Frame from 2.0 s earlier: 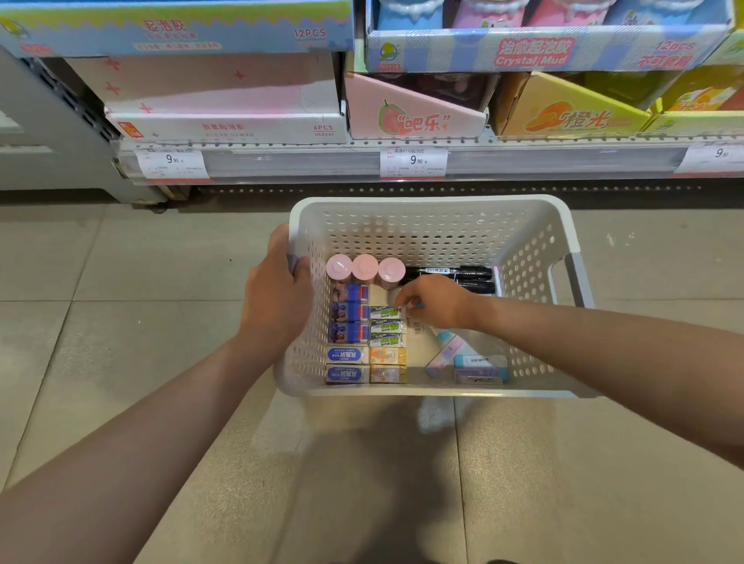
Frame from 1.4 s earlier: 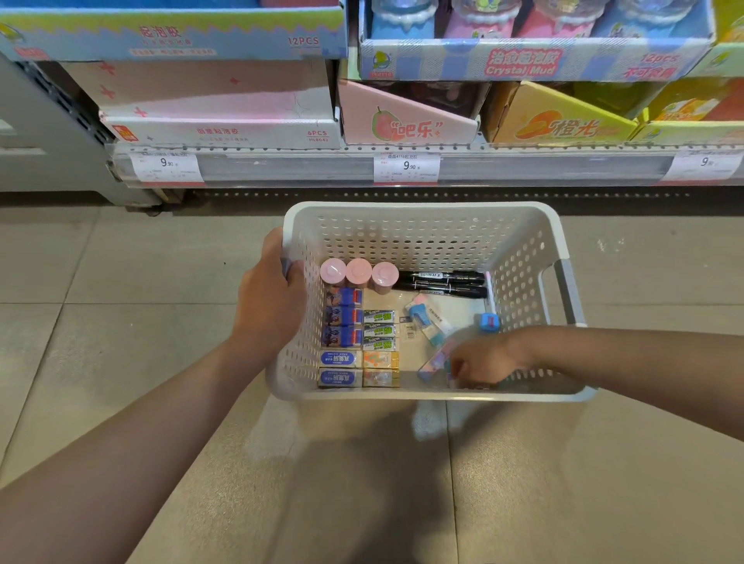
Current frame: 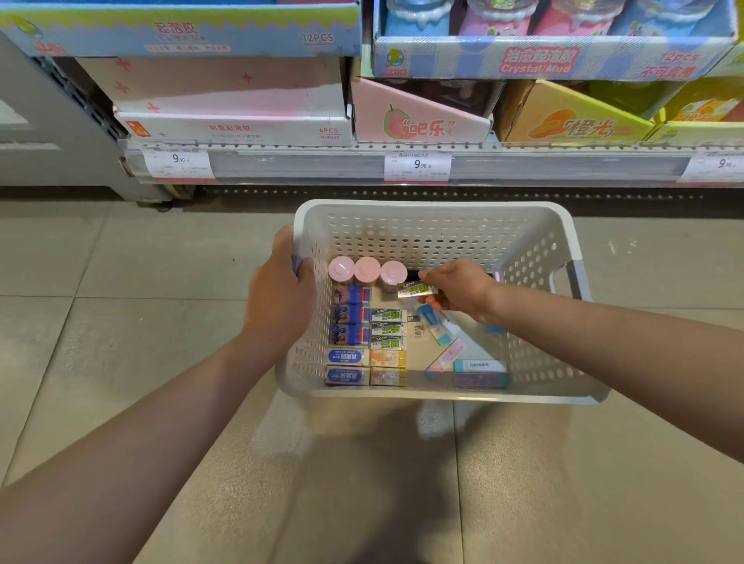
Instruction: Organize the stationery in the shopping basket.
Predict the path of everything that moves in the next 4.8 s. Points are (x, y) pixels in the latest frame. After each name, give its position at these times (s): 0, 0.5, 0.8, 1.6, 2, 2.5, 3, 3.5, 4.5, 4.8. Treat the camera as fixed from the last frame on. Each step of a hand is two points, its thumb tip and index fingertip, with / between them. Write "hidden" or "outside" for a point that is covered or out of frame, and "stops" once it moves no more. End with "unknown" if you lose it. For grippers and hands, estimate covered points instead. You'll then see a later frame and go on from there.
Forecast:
white and green eraser: (416, 290) (396, 298) (391, 300) stops
small blue sharpener: (428, 314) hidden hidden (418, 322) (436, 344) (436, 301) (426, 301) stops
small blue sharpener: (494, 328) (494, 328) (494, 328) (494, 328) (494, 328) (494, 328) (494, 328) (494, 328) (446, 303) (443, 303)
right hand: (420, 275)/(419, 285) (412, 291)/(415, 291) (404, 292)/(411, 292) (409, 337)/(421, 300) (435, 347)/(442, 327) (431, 315)/(431, 298) (426, 310)/(417, 288) (469, 289)/(482, 291) (446, 311)/(445, 300) (446, 311)/(442, 298)

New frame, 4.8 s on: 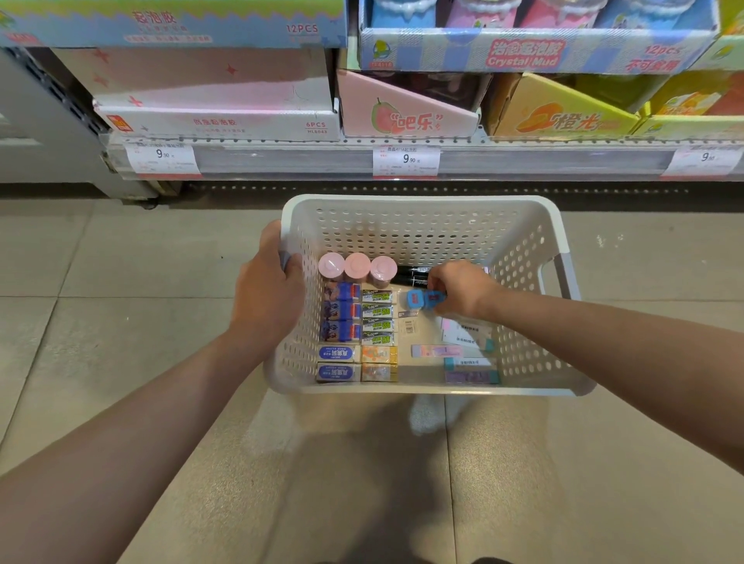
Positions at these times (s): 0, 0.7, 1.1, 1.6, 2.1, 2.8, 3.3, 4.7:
pastel pink and blue eraser: (436, 350) (436, 350) (427, 354) (471, 341) (470, 350) (470, 358) hidden (468, 358)
pastel pink and blue eraser: (467, 340) hidden hidden hidden hidden hidden hidden (447, 330)
right hand: (436, 306)/(433, 294) (433, 346)/(429, 333) (434, 354)/(432, 342) (455, 326)/(437, 322) (454, 339)/(444, 341) (448, 353)/(426, 350) (450, 373)/(447, 369) (475, 354)/(467, 341)

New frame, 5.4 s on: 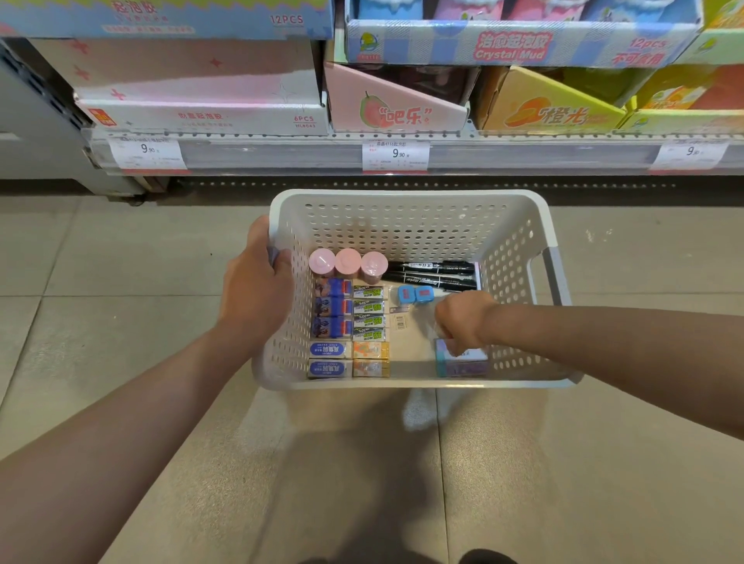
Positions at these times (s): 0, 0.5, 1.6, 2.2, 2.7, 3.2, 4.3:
pastel pink and blue eraser: (439, 321) (439, 325) (460, 341) (440, 340) (450, 340) (459, 339) (459, 339)
right hand: (453, 345)/(458, 335) (452, 339)/(446, 334) (440, 334)/(440, 331) (430, 350)/(424, 343) (439, 332)/(415, 336) (458, 326)/(444, 330) (465, 327)/(457, 301)

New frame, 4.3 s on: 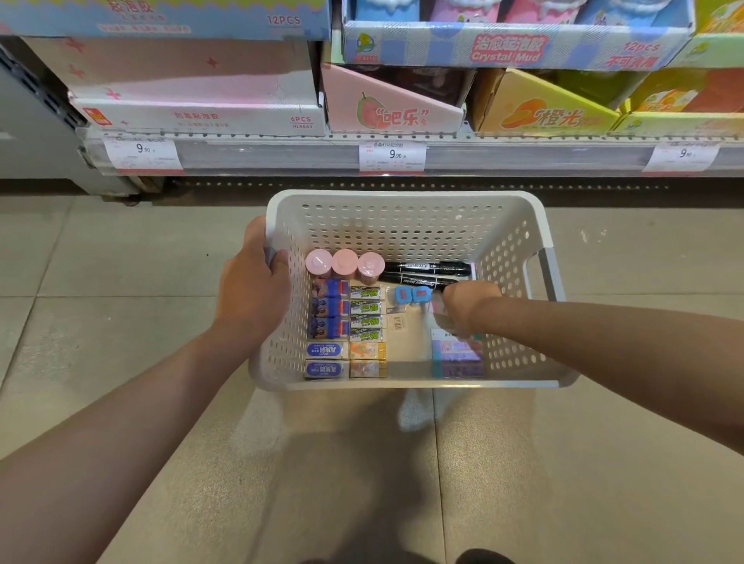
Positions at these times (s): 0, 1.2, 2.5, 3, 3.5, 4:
pastel pink and blue eraser: (439, 314) (439, 315) (438, 313) (452, 320) (457, 309) (452, 321)
right hand: (462, 328)/(454, 301) (454, 322)/(447, 319) (437, 302)/(445, 301) (445, 320)/(447, 320) (445, 302)/(446, 302) (447, 317)/(449, 312)

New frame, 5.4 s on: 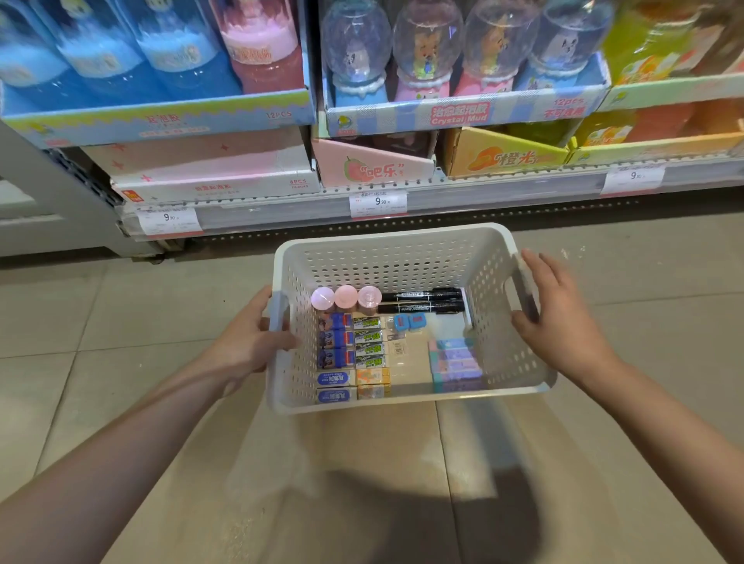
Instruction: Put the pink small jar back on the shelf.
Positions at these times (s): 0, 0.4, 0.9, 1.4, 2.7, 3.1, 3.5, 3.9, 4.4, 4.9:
white perforated plastic basket: (407, 316) (404, 318) (389, 287) (348, 147) hidden hidden hidden hidden hidden hidden
left hand: (301, 338)/(300, 291) (294, 342)/(301, 283) (250, 303)/(251, 255) outside/(70, 58) unknown
right hand: (516, 312)/(522, 252) (518, 316)/(518, 257) (526, 290)/(532, 223) (673, 138)/(643, 22) unknown

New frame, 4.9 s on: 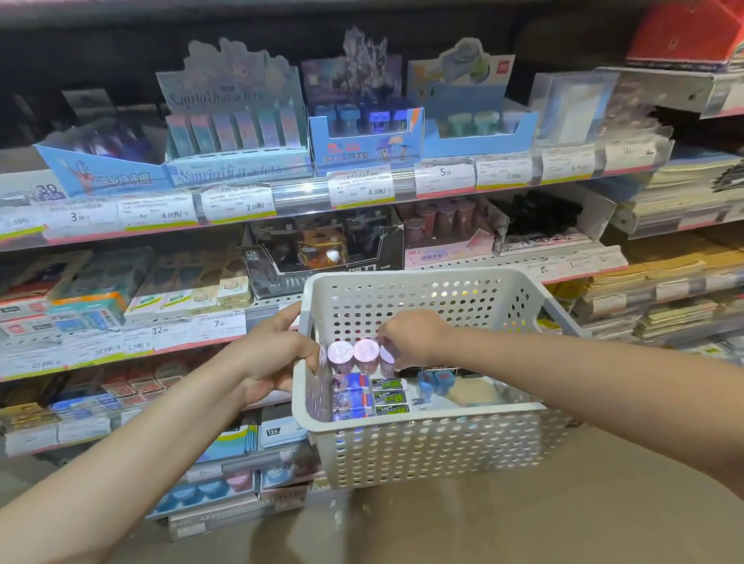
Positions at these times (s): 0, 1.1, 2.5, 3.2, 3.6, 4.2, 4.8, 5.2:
white perforated plastic basket: (432, 372) (507, 329) (499, 329) (495, 333) (498, 328) (500, 326) (504, 325) (506, 323)
small pink jar: (388, 355) (470, 224) (431, 231) (446, 221) stops
small pink jar: (366, 354) (366, 354) (366, 354) (366, 354) (415, 328) (430, 318) (472, 219) (460, 222)
left hand: (312, 367)/(335, 313) (396, 345)/(405, 292) (381, 333)/(393, 288) (382, 334)/(390, 289) (388, 332)/(396, 286) (395, 332)/(400, 284) (394, 334)/(403, 284) (400, 331)/(405, 284)
right hand: (394, 359)/(395, 350) (477, 230)/(477, 213) (439, 231)/(432, 227) (450, 273)/(445, 277) (424, 332)/(409, 309) (425, 324)/(419, 301) (472, 226)/(474, 216) (464, 222)/(455, 216)

